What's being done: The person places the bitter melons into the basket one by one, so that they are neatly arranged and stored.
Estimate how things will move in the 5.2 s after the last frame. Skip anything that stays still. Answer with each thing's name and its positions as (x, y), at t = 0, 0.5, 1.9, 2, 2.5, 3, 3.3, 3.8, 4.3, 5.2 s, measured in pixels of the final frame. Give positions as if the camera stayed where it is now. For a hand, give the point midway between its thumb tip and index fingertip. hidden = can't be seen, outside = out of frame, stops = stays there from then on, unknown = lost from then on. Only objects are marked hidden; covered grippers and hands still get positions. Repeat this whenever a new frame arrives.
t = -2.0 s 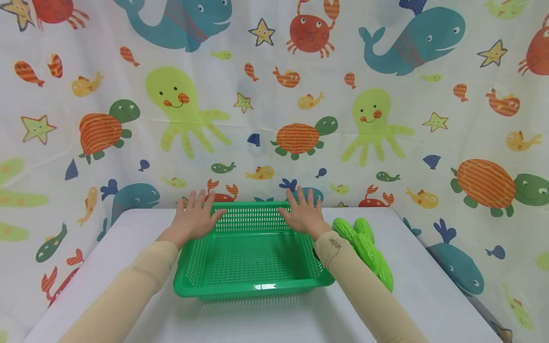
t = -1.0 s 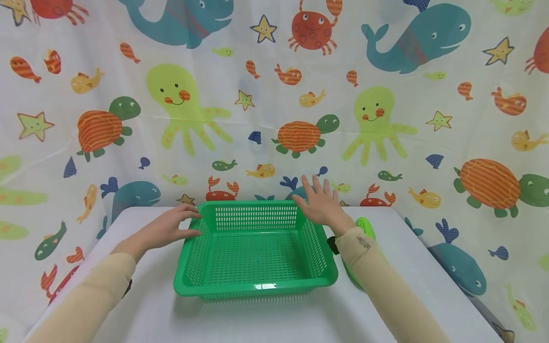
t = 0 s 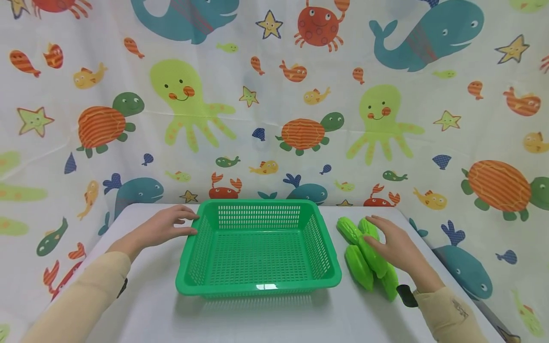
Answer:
green bitter melon: (372, 255) (372, 255) (371, 254) (370, 254) (369, 246) (365, 239) (360, 235) (334, 214) (297, 201) (263, 213)
left hand: (191, 226) (191, 226) (190, 226) (190, 226) (191, 226) (191, 226) (190, 226) (190, 226) (190, 214) (190, 221)
right hand: (361, 229) (366, 246) (362, 250) (363, 249) (360, 240) (356, 236) (351, 229) (325, 206) (291, 196) (253, 207)

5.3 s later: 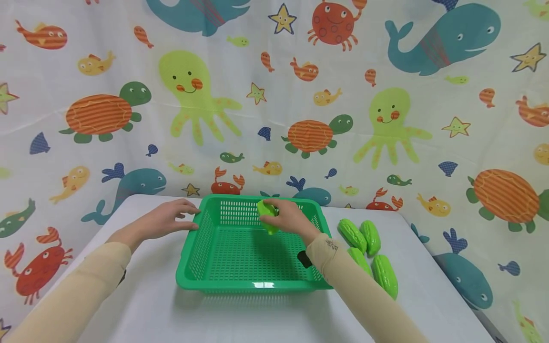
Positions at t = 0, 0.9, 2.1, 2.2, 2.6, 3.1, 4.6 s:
green bitter melon: (268, 216) (242, 233) (222, 235) (221, 235) (219, 237) stops
right hand: (256, 210) (229, 227) (209, 229) (208, 229) (209, 230) (210, 233) (239, 212)

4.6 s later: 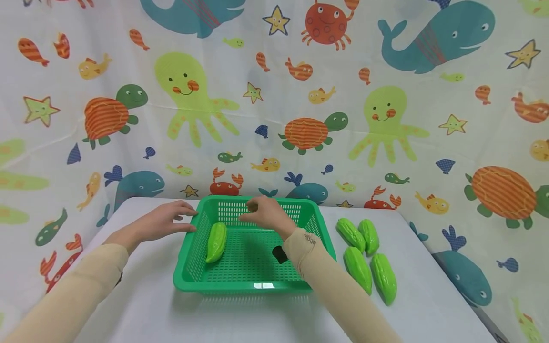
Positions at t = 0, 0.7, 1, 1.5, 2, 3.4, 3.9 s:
green bitter melon: (384, 278) (384, 278) (384, 278) (384, 278) (384, 278) (380, 276) (379, 263)
right hand: (237, 213) (272, 208) (298, 212) (346, 229) (371, 251) (372, 266) (377, 253)

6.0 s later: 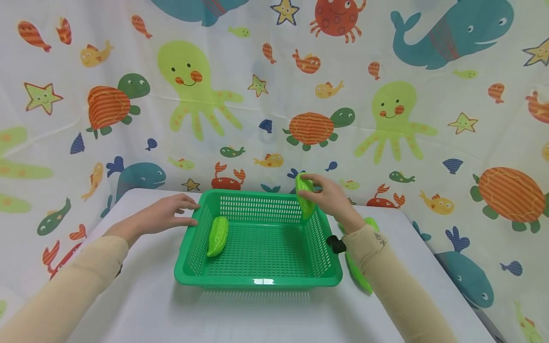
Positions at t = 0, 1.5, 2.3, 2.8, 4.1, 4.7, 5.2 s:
green bitter melon: (305, 196) (249, 233) (238, 239) stops
right hand: (295, 185) (235, 224) (224, 229) (223, 228) (258, 210) (317, 209) (348, 227)

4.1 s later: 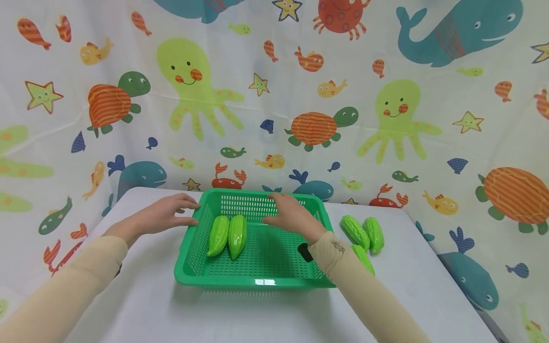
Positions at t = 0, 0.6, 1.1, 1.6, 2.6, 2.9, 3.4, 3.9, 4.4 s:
right hand: (259, 209) (319, 209) (350, 227) (356, 240) (353, 262) (350, 262) (352, 264) (352, 262) (354, 238)

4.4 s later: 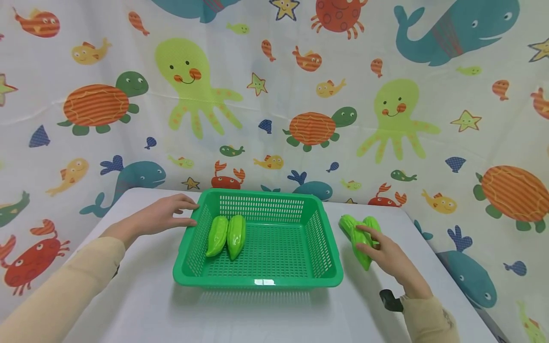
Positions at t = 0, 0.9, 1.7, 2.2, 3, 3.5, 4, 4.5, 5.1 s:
green bitter melon: (362, 247) (341, 210) (307, 196) (291, 205) (271, 224) (262, 233) (257, 236) stops
right hand: (352, 237) (329, 203) (296, 190) (279, 198) (257, 218) (249, 227) (243, 230) (241, 230) (248, 224)

